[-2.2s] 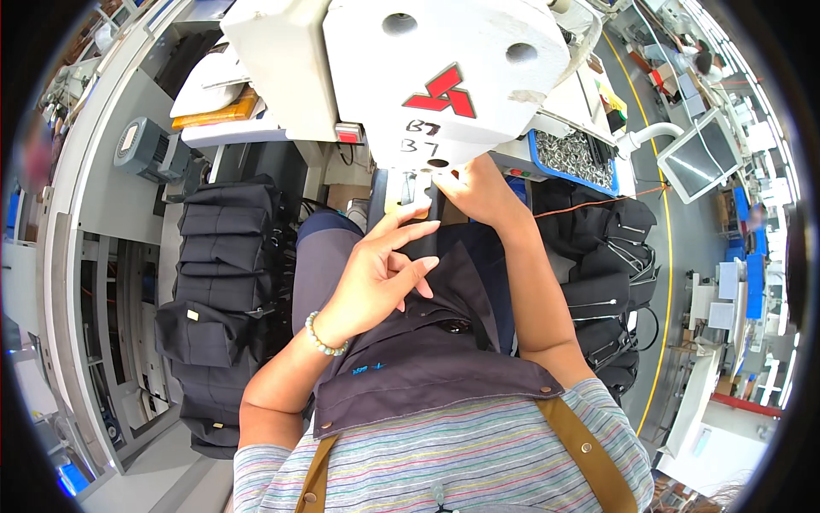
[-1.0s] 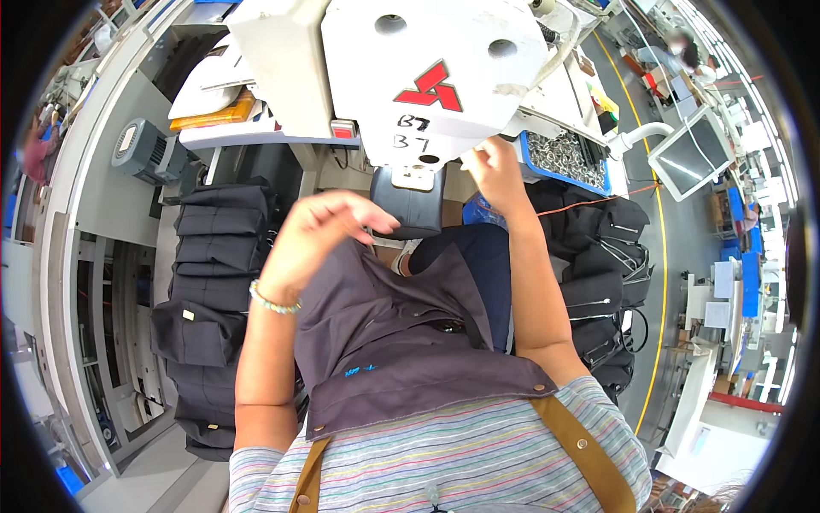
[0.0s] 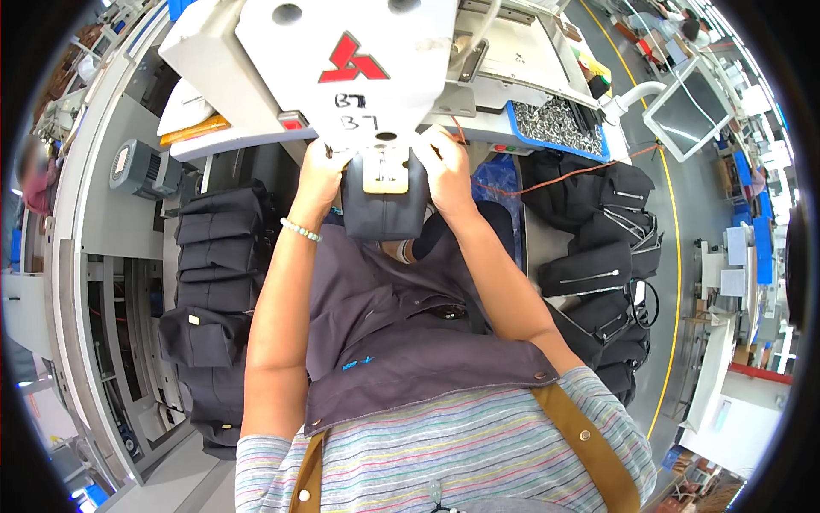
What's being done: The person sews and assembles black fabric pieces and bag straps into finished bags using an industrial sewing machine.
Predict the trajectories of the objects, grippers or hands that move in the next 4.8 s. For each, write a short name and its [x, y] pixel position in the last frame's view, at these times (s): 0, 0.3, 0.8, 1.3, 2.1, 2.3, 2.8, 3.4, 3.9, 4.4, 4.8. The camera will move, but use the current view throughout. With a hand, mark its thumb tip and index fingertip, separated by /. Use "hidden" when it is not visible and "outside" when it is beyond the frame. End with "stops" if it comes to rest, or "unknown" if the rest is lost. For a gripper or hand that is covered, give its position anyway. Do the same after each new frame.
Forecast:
black zippered fabric pouch: [384, 205] [381, 197] [370, 264] [355, 277] [333, 262] [327, 264] [328, 266] [329, 270] [319, 303] [227, 380] [172, 337]
left hand: [354, 147]/[358, 140] [351, 138]/[353, 134] [333, 259]/[320, 263] [360, 257]/[340, 257] [332, 240]/[328, 241] [331, 241]/[328, 241] [336, 242]/[331, 245] [307, 247]/[317, 248] [330, 255]/[335, 259] [249, 260]/[264, 255] [146, 289]/[159, 280]
right hand: [411, 147]/[418, 155] [413, 133]/[417, 142] [434, 152]/[430, 143] [450, 150]/[451, 138] [354, 221]/[344, 213] [349, 221]/[334, 215] [335, 216]/[327, 217] [432, 127]/[433, 122] [433, 128]/[431, 116] [380, 265]/[371, 263] [229, 203]/[234, 197]

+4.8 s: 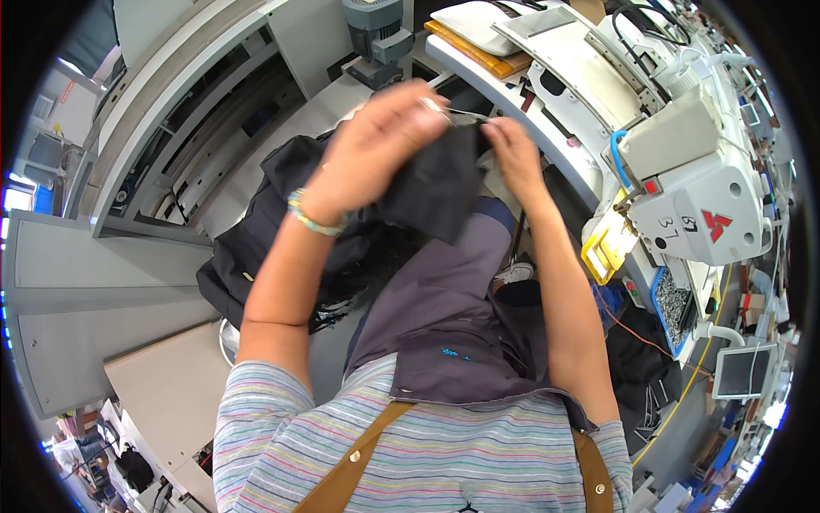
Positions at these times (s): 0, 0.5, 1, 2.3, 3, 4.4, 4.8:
black zippered fabric pouch: [433, 182] [361, 178] [370, 181] [436, 200] stops
black zippered fabric pouch: hidden hidden hidden [630, 358] [409, 239] [478, 319] [515, 309]
left hand: [428, 114]/[436, 122] [350, 134]/[346, 110] [364, 177]/[348, 145] [532, 321]/[534, 335] [395, 157]/[411, 180] [529, 341]/[526, 301] [561, 273]/[536, 262]
right hand: [485, 133]/[485, 133] [398, 189]/[401, 205] [409, 199]/[413, 196] [619, 392]/[624, 392] [505, 305]/[513, 284] [487, 313]/[474, 307] [550, 320]/[544, 325]

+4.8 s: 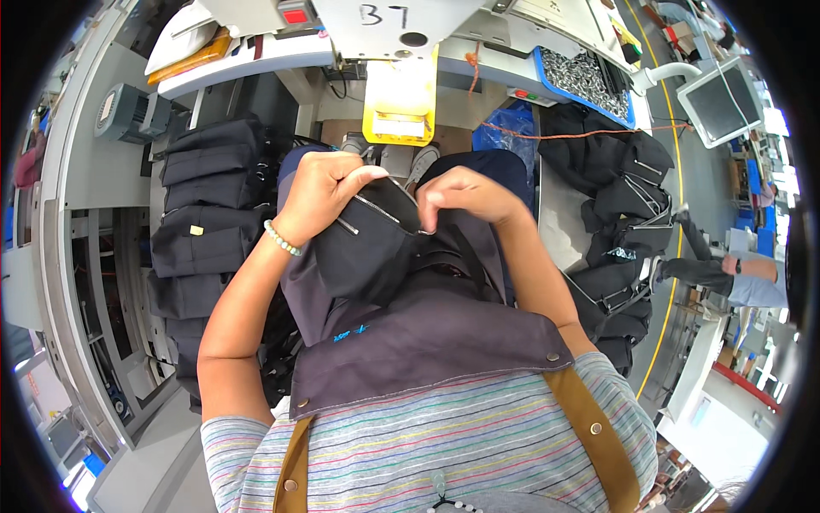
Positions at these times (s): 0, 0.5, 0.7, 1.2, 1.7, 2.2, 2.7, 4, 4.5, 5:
black zippered fabric pouch: [365, 246] [431, 227] [449, 248] [449, 281] [447, 260] [362, 280] [390, 254] [405, 246] [369, 223] [364, 241]
left hand: [381, 169]/[349, 183] [381, 161]/[406, 167] [432, 258]/[461, 243] [443, 236]/[481, 239] [387, 219]/[406, 229] [388, 227]/[381, 227] [383, 232]/[372, 213] [403, 224]/[390, 224] [336, 180]/[321, 192] [358, 190]/[318, 202]
right hand: [426, 215]/[428, 223] [453, 171]/[451, 180] [410, 188]/[422, 200] [386, 229]/[408, 234] [431, 191]/[448, 197] [400, 293]/[408, 288] [406, 217]/[404, 215] [416, 219]/[416, 219] [592, 90]/[588, 85] [607, 83]/[608, 79]

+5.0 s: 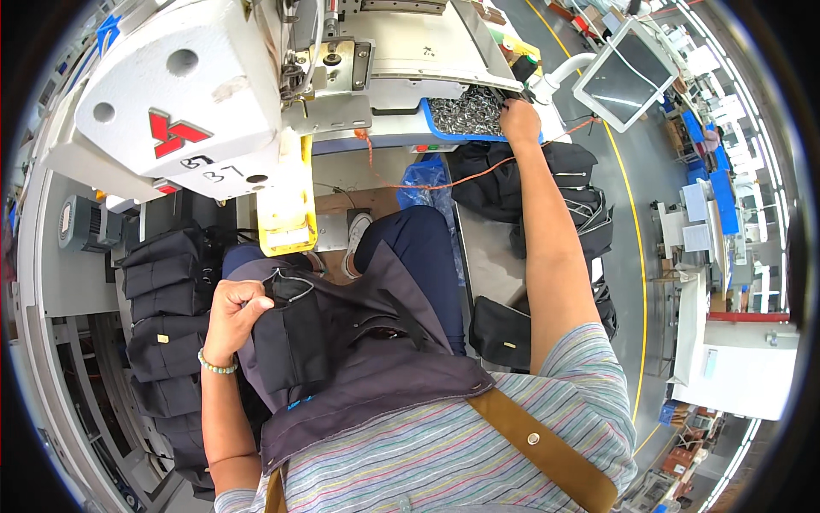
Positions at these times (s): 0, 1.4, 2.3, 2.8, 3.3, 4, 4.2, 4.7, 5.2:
black zippered fabric pouch: [291, 336] [304, 346] [301, 350] [300, 350] [306, 350] [304, 345] [308, 344] [306, 329] [311, 308]
short black strap with metal ring: hidden [510, 108] [342, 245] [322, 261] [332, 260] [342, 132] [325, 151] [293, 192] [290, 193]
left hand: [274, 296]/[248, 310] [298, 279]/[305, 283] [293, 281]/[301, 279] [284, 273]/[293, 269] [293, 275]/[296, 287] [292, 288]/[299, 296] [299, 296]/[300, 297] [292, 278]/[286, 239] [286, 260]/[281, 226]
right hand: [506, 108]/[507, 103] [495, 118]/[499, 126] [344, 244]/[328, 241] [323, 258]/[307, 257] [304, 274]/[297, 256] [362, 122]/[350, 112] [316, 114]/[315, 115] [321, 137]/[305, 130] [312, 151]/[311, 143]

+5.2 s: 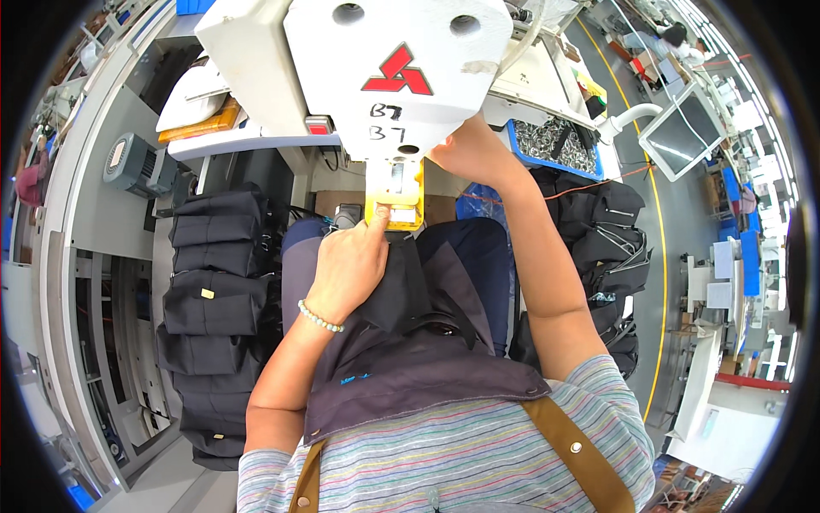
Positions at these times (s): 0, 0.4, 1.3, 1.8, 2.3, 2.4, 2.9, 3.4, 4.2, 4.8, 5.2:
black zippered fabric pouch: [395, 289] [404, 305] [394, 333] [394, 332] [392, 327] [392, 326] [400, 319] [407, 309] [400, 286] [390, 287] [399, 314]
short black strap with metal ring: [397, 176] [406, 188] [430, 223] [426, 230] [418, 226] [421, 229] [410, 201] [399, 176] hidden hidden hidden
left hand: [378, 238]/[382, 205] [387, 248]/[397, 232] [408, 256]/[419, 259] [406, 257]/[414, 262] [401, 253]/[409, 257] [402, 254]/[410, 258] [401, 263]/[387, 274] [403, 262]/[403, 232] [390, 237]/[382, 214] [378, 242]/[384, 207] [387, 252]/[388, 244]
right hand: [428, 143]/[426, 136] [470, 99]/[463, 95] [471, 193]/[450, 177] [457, 204]/[432, 190] [442, 212]/[424, 197] [441, 217]/[423, 204] [462, 96]/[451, 92] [440, 127]/[424, 118] [447, 158]/[437, 138] [425, 201]/[416, 193] [411, 265]/[398, 257]

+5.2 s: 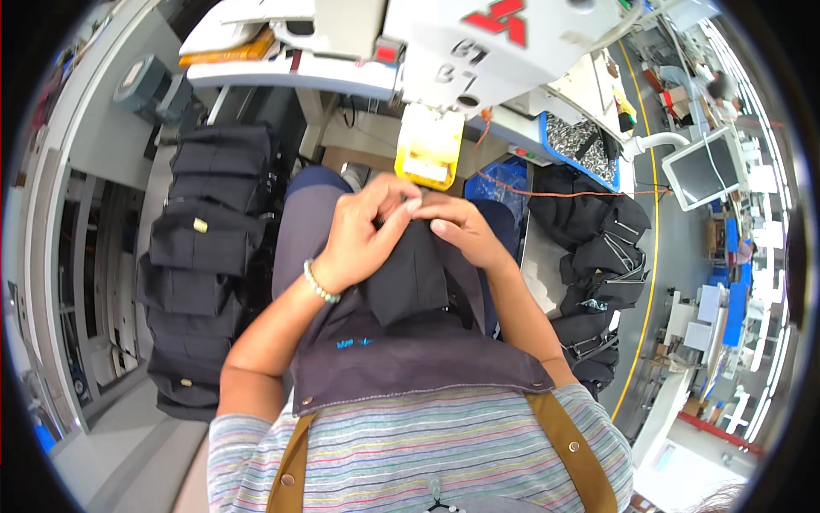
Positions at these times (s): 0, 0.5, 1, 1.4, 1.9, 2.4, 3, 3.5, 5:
black zippered fabric pouch: [407, 273] [477, 297] [413, 271] [415, 279] [417, 277] [414, 237] [414, 229] [413, 204] [416, 186]
left hand: [410, 204]/[413, 196] [456, 298]/[479, 289] [400, 238]/[412, 241] [408, 262]/[409, 253] [413, 261]/[407, 252] [390, 181]/[387, 186] [391, 176]/[388, 166] [395, 147]/[392, 138] [388, 133]/[385, 132]
right hand: [428, 225]/[416, 215] [436, 242]/[445, 243] [447, 223]/[450, 227] [429, 241]/[435, 245] [432, 238]/[437, 243] [457, 205]/[464, 213] [455, 197]/[465, 208] [451, 170]/[455, 182] [463, 134]/[455, 143]

